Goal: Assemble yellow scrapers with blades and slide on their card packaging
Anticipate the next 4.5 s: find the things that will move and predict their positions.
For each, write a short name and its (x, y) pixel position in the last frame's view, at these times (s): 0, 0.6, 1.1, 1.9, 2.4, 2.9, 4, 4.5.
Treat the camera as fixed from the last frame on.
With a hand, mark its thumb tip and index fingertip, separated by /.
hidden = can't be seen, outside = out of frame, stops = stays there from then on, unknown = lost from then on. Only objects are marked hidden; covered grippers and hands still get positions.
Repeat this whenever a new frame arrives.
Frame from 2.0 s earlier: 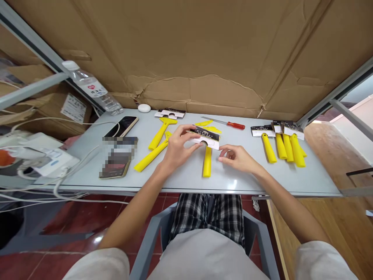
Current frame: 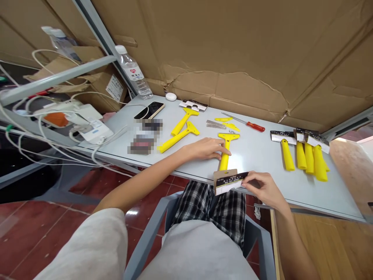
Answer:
black and white card sleeve: (230, 181) (231, 172) (227, 164) (228, 161) (226, 151) (228, 147) (231, 139) (228, 138)
yellow scraper: (226, 152) (227, 152) (227, 151) (226, 151) (227, 159) stops
left hand: (220, 157)/(229, 156) (222, 157)/(231, 157) (221, 155)/(230, 158) (219, 142)/(223, 134) (220, 142)/(222, 137) (222, 141)/(224, 136) (223, 144)/(227, 138) (213, 155)/(214, 142)
right hand: (242, 183)/(242, 186) (244, 177)/(243, 179) (241, 168)/(240, 170) (240, 165)/(240, 166) (238, 155)/(236, 155) (238, 155)/(239, 153) (228, 167)/(229, 157) (241, 156)/(241, 146)

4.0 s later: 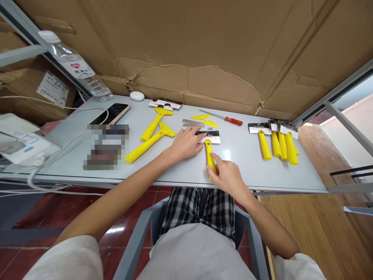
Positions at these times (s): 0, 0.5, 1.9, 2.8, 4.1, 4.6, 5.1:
black and white card sleeve: (210, 137) (207, 136) (207, 136) (261, 121) (285, 126) (280, 124) (277, 126)
yellow scraper: (210, 156) (210, 156) (209, 157) (264, 142) (291, 149) (281, 144) (278, 143)
left hand: (202, 142)/(206, 135) (192, 156)/(192, 142) (193, 155)/(192, 142) (192, 156)/(193, 142) (192, 156)/(194, 144) (192, 156)/(194, 145) (172, 149)/(175, 140)
right hand: (209, 167)/(210, 155) (221, 152)/(221, 143) (207, 145)/(214, 141) (258, 135)/(259, 127) (293, 145)/(296, 140) (276, 137)/(276, 130) (230, 140)/(226, 136)

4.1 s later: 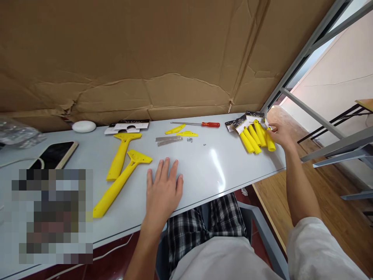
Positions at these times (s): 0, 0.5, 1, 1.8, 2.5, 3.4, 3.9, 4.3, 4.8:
yellow scraper: (267, 136) (258, 135) stops
yellow scraper: (121, 183) (121, 183) (116, 184) (149, 180) (195, 172) (196, 172) (195, 166) stops
left hand: (178, 176)/(178, 162) (178, 176)/(177, 163) (153, 177)/(153, 166) (149, 196)/(154, 185) (201, 188)/(202, 177) (182, 154)/(182, 149) (171, 158)/(171, 149) (173, 175)/(169, 161) (175, 176)/(169, 160)
right hand: (267, 132)/(269, 127) (252, 129)/(250, 123) (213, 146)/(208, 142) (199, 139)/(192, 138) (202, 142)/(192, 141) (205, 136)/(201, 137) (205, 145)/(202, 140) (208, 157)/(204, 144) (208, 159)/(206, 144)

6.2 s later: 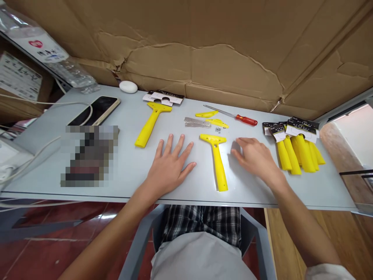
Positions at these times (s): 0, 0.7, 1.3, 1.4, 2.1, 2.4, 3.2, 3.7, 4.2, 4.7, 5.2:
metal scraper blade: (198, 121) (195, 122) (216, 131) (215, 133) (214, 134) (214, 136) (215, 138) (215, 138) (215, 135) stops
left hand: (193, 162)/(193, 144) (192, 163)/(192, 144) (201, 137)/(206, 124) (203, 138)/(208, 126) (202, 138)/(204, 133) (204, 138)/(205, 134) (203, 140)/(206, 136) (202, 139)/(206, 139) stops
right hand: (233, 149)/(234, 142) (211, 122)/(209, 125) (228, 132)/(226, 132) (227, 134)/(226, 134) (226, 136)/(223, 132) (227, 138)/(221, 138) (227, 143)/(222, 142) (228, 142)/(222, 144) (228, 140)/(224, 141) (228, 140)/(224, 141) (229, 140)/(227, 140)

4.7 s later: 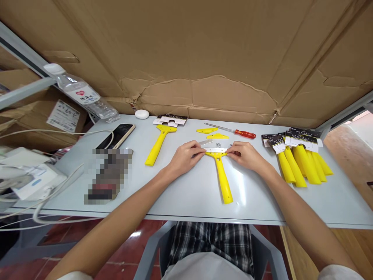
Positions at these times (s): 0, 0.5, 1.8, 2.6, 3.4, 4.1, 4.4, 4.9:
yellow plastic clamp plate: (217, 136) (217, 136) (217, 136) (217, 136) (210, 143) (213, 150) stops
left hand: (204, 153)/(207, 152) (204, 153)/(207, 152) (200, 152)/(206, 151) (194, 149)/(198, 149) (196, 145)/(201, 135) (202, 149)/(208, 144) (204, 149)/(208, 144) (207, 150)/(207, 146)
right hand: (229, 154)/(225, 155) (230, 154)/(227, 154) (230, 151)/(228, 147) (227, 139)/(223, 136) (224, 139)/(216, 140) (224, 151)/(221, 147) (226, 151)/(223, 149) (228, 151)/(224, 152)

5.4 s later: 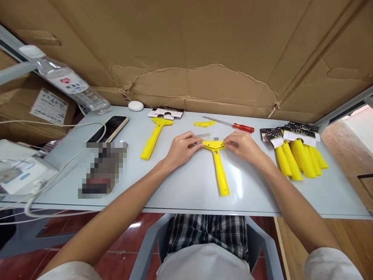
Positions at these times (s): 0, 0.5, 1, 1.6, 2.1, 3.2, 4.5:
left hand: (205, 144)/(204, 140) (204, 144)/(204, 141) (202, 146)/(204, 141) (202, 146)/(203, 141) (203, 147)/(205, 143) (197, 172)/(194, 156) (196, 172)/(191, 155)
right hand: (227, 143)/(221, 145) (227, 144)/(222, 146) (226, 147)/(220, 146) (221, 154)/(214, 150) (222, 155)/(214, 152) (237, 166)/(235, 151) (234, 168)/(235, 153)

